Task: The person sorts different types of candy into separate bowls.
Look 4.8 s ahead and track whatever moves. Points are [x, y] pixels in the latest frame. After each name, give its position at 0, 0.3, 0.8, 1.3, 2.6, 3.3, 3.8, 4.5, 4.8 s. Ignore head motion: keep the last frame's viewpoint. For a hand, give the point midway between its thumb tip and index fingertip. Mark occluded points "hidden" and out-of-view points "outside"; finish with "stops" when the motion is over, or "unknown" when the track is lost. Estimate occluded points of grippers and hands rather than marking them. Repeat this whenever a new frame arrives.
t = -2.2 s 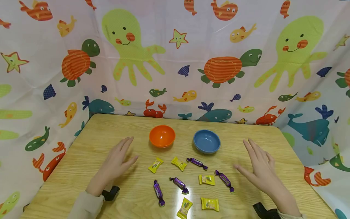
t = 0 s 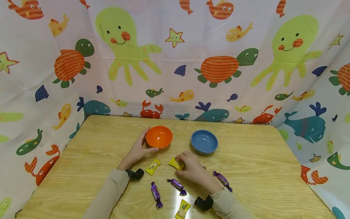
yellow wrapped candy: [176, 164] [176, 164] [176, 162] [176, 150] [159, 138] [159, 143] stops
right hand: [177, 165] [179, 165] [179, 162] [179, 151] [162, 138] [163, 141] [159, 143] [155, 166] [155, 168]

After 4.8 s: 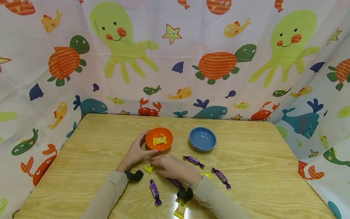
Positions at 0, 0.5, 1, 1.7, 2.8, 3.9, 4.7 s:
yellow wrapped candy: [149, 167] [156, 174] [156, 174] [157, 162] [158, 143] stops
right hand: [154, 166] [160, 171] [160, 172] [160, 161] [163, 143] [170, 143] [200, 165]

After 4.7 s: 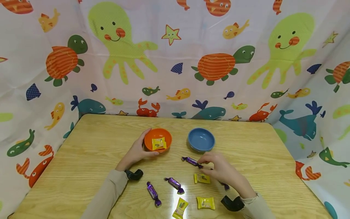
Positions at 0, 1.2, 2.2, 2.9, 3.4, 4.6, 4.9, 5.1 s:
yellow wrapped candy: [202, 178] [202, 176] [188, 148] [168, 135] [160, 140] stops
right hand: [199, 166] [202, 176] [187, 150] [169, 137] [161, 143] [172, 144] [182, 154] [188, 164]

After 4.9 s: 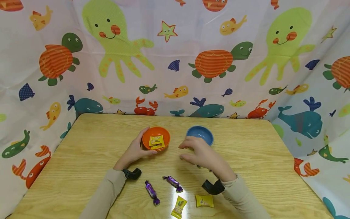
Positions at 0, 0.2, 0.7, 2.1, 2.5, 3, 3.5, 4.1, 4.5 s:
yellow wrapped candy: [205, 201] [205, 201] [205, 201] [202, 194] [197, 180] [182, 153] [160, 137] [153, 138] [153, 138]
right hand: [180, 152] [186, 162] [197, 187] [201, 194] [196, 180] [182, 153] [161, 137] [156, 138] [156, 138]

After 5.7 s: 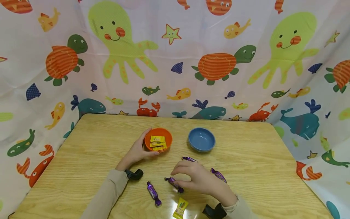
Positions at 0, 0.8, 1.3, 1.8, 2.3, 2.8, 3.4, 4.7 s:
yellow wrapped candy: [180, 208] [180, 209] [179, 209] [177, 201] [169, 174] [163, 142] [157, 145] [158, 145]
right hand: [174, 178] [181, 206] [182, 206] [179, 198] [172, 173] [166, 144] [161, 145] [168, 138]

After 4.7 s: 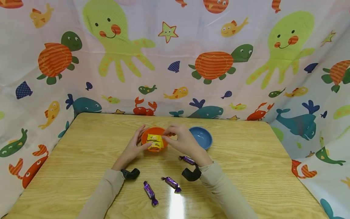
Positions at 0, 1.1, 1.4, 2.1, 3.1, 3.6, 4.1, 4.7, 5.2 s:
purple twist-wrapped candy: [172, 183] [172, 183] [172, 182] [173, 188] [192, 150] [199, 130] [196, 138] stops
left hand: [150, 133] [183, 120] [191, 129] [191, 133] [192, 137] stops
right hand: [164, 137] [175, 183] [176, 185] [179, 187] [196, 153] [203, 133] [199, 137] [200, 140] [196, 139]

